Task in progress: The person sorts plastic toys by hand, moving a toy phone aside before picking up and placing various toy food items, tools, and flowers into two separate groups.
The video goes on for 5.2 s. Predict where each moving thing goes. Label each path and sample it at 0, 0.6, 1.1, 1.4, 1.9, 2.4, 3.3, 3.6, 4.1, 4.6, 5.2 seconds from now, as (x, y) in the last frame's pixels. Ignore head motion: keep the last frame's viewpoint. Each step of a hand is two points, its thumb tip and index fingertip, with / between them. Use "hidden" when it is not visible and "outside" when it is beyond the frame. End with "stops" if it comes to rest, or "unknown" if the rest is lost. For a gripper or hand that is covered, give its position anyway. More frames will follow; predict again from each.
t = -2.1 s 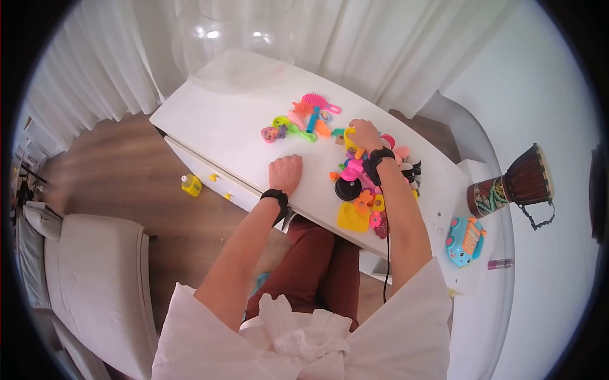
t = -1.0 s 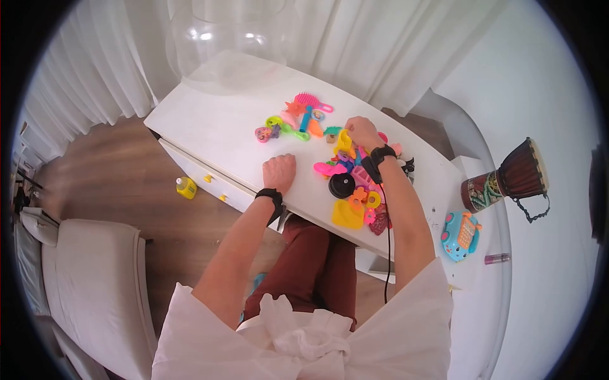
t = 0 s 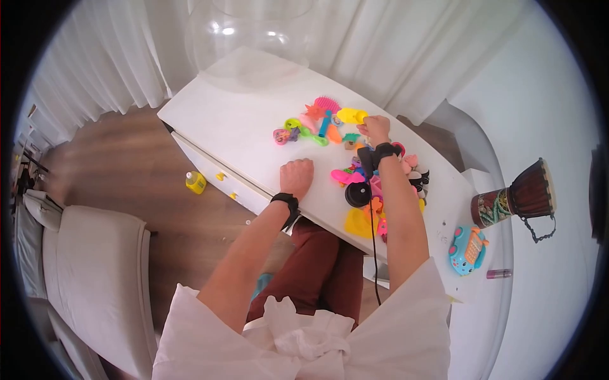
yellow toy brush: (351, 116) (335, 104) (331, 108) stops
bright pink oval toy: (346, 177) (346, 177) (346, 177) (346, 177) (346, 177) (346, 177) (344, 178) (318, 153) (301, 154) stops
left hand: (310, 163)/(304, 170) (310, 164)/(304, 171) (308, 165)/(304, 170) (309, 164)/(304, 170) (307, 165)/(305, 170) (311, 163)/(304, 169) (338, 180)/(343, 174) (311, 164)/(309, 157) (289, 153)/(286, 152) (286, 153)/(282, 150) (291, 162)/(289, 158)
right hand: (365, 118)/(364, 118) (344, 111)/(342, 111) (341, 113)/(338, 114) (345, 115)/(342, 116) (424, 161)/(421, 161) (434, 216)/(434, 214) stops

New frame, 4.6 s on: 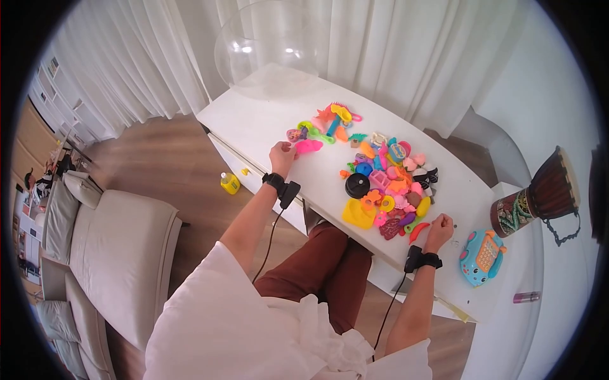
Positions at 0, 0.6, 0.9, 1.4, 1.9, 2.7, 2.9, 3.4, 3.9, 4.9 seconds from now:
tiny orange toy: (344, 174) (344, 174) (344, 174) (344, 173) (324, 163) (303, 131) (303, 131) (304, 131) (313, 133) (313, 133)
left hand: (294, 147)/(292, 146) (298, 155)/(297, 152) (299, 158)/(298, 152) (342, 175)/(345, 168) (322, 166)/(323, 159) (321, 142)/(317, 137) (320, 142)/(316, 137) (319, 141)/(316, 138) (334, 165)/(334, 161) (338, 173)/(338, 174)
right hand: (441, 215)/(440, 215) (441, 215)/(440, 215) (441, 215)/(440, 215) (441, 215)/(440, 215) (441, 215)/(439, 215) (442, 215)/(441, 215) (442, 216)/(441, 215) (442, 215)/(440, 215) (442, 215)/(440, 215) (358, 144)/(361, 140)

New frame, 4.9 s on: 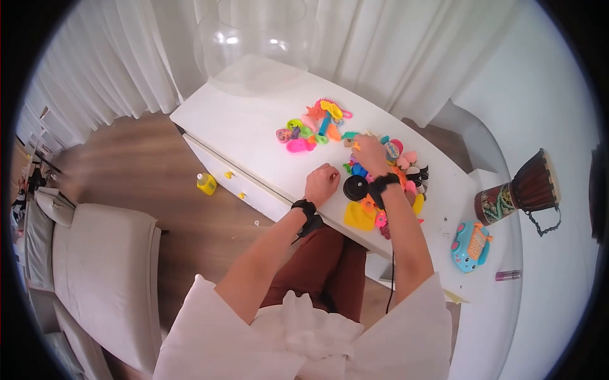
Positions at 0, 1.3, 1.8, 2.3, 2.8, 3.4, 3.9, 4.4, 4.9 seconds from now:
small tan toy: (349, 142) (305, 132) stops
teal toy brush: (350, 135) (350, 135) (350, 135) (346, 134) (325, 121) (312, 126) stops
right hand: (357, 146)/(359, 142) (303, 133)/(304, 123) (354, 138)/(355, 128) (352, 136)/(351, 132) (323, 125)/(328, 121) (313, 128)/(319, 123) (360, 137)/(364, 132) (360, 146)/(363, 144) (358, 147)/(362, 148)

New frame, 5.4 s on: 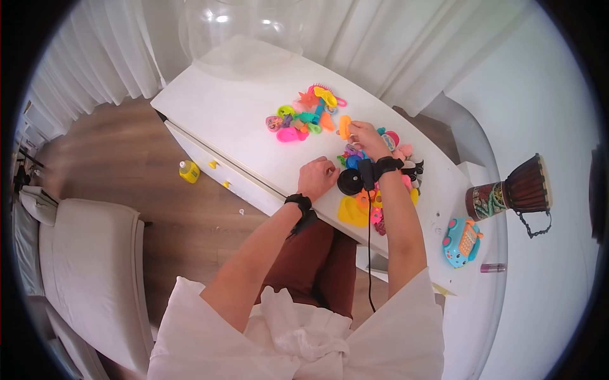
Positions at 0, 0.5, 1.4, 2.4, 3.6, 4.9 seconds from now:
light orange oblong toy: (344, 127) (336, 115) (327, 118) stops
tiny green toy: (342, 160) (342, 160) (342, 160) (342, 160) (329, 152) (327, 130)
left hand: (337, 171)/(331, 172) (336, 169)/(331, 171) (337, 170)/(333, 172) (334, 168)/(332, 170) (326, 155)/(323, 151) (327, 136)/(325, 128)
right hand: (348, 126)/(344, 129) (339, 114)/(337, 117) (330, 116)/(334, 118) (423, 189)/(421, 188) (427, 209)/(425, 208) (427, 210)/(426, 209)

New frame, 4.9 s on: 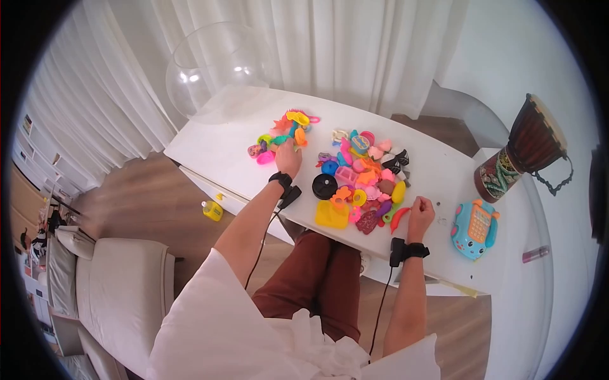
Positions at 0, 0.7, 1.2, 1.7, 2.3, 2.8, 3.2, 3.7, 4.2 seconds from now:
teal and purple round toy: (324, 158) (326, 158) (299, 156) (288, 159) stops
left hand: (298, 151)/(295, 144) (320, 161)/(325, 154) (296, 160)/(296, 159) (285, 159)/(287, 161) (281, 164)/(285, 163) (281, 165)/(283, 165) (315, 166)/(312, 161) (320, 163)/(314, 160) (309, 165)/(305, 163)

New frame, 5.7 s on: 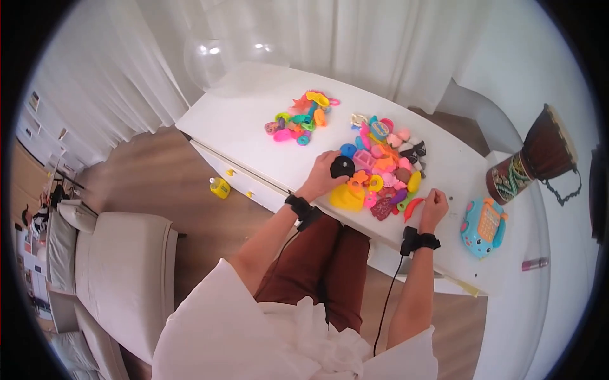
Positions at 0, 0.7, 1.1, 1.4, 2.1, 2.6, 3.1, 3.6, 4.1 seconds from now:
round black lid: (343, 168) (315, 161) (267, 151) (262, 145) stops
left hand: (344, 178)/(340, 151) (319, 168)/(305, 153) (271, 155)/(256, 143) (267, 150)/(250, 136) (268, 146)/(251, 133) (303, 152)/(296, 159) (302, 155)/(297, 160) (302, 155)/(298, 159) (292, 148)/(290, 159)
right hand: (433, 191)/(432, 190) (432, 190)/(431, 190) (433, 191)/(431, 190) (432, 191)/(430, 191) (433, 190)/(431, 190) (433, 191)/(432, 191) (384, 200)/(390, 190) (340, 206)/(347, 190) (336, 198)/(341, 177)

